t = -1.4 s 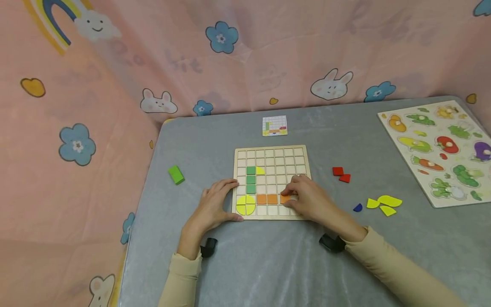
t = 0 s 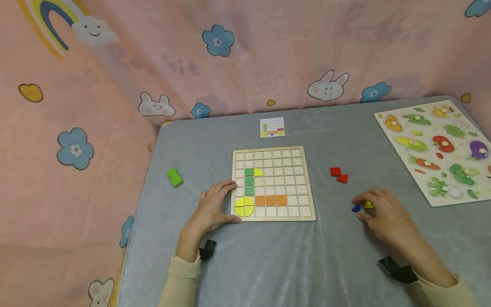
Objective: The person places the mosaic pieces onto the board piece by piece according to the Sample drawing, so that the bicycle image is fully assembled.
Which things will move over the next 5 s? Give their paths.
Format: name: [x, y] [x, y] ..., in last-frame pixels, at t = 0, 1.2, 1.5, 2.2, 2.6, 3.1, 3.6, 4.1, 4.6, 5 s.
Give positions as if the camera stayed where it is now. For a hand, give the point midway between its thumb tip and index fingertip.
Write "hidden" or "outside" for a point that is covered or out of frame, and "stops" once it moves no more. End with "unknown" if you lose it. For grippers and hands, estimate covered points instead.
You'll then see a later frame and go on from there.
blue semicircle tile: [356, 208] [277, 209] [271, 209] stops
yellow quarter-circle tile: [369, 205] [369, 205] [369, 205] [369, 205] [370, 205] [370, 205] [333, 196] [295, 198] stops
right hand: [360, 210] [284, 211] [279, 210] [298, 203] [337, 200] [372, 205] [335, 196] [302, 199] [306, 199] [343, 203]

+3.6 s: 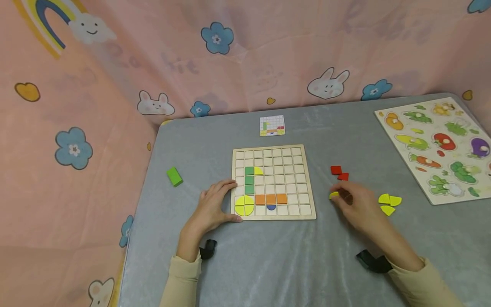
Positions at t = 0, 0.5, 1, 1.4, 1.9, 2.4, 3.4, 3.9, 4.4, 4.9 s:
yellow quarter-circle tile: [334, 195] [295, 197] stops
yellow quarter-circle tile: [384, 199] [384, 199] [384, 199] [384, 199] [384, 199] [357, 197] [303, 198] stops
yellow quarter-circle tile: [395, 200] [395, 200] [395, 200] [395, 200] [395, 200] [395, 200] [395, 200] [395, 200] [376, 201] [353, 199]
right hand: [336, 195] [302, 198] [306, 197] [344, 201] [390, 199] [365, 197] [311, 199] [322, 203] [369, 203] [352, 200]

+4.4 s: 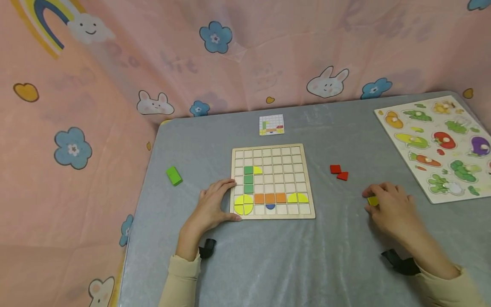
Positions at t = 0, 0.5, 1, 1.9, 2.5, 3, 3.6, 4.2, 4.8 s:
yellow quarter-circle tile: [373, 200] [351, 198] [301, 202] [293, 208] stops
yellow quarter-circle tile: [387, 211] [387, 211] [387, 211] [387, 211] [376, 207] [368, 205] [308, 206] [303, 207] [304, 207]
right hand: [368, 202] [351, 200] [307, 202] [306, 202] [370, 208] [366, 204] [314, 206] [312, 200] [340, 173]

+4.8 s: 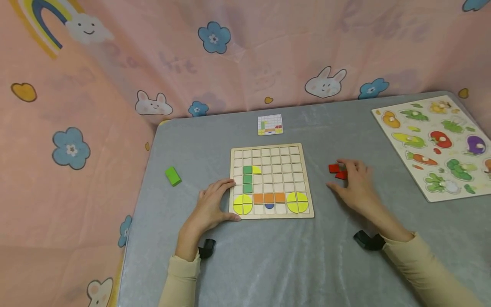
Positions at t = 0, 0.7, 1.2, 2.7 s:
red square tile: [334, 168] [313, 177] [300, 186] [300, 187]
red tile: [341, 175] [341, 175] [341, 175] [304, 179]
right hand: [338, 172] [319, 179] [307, 187] [312, 177]

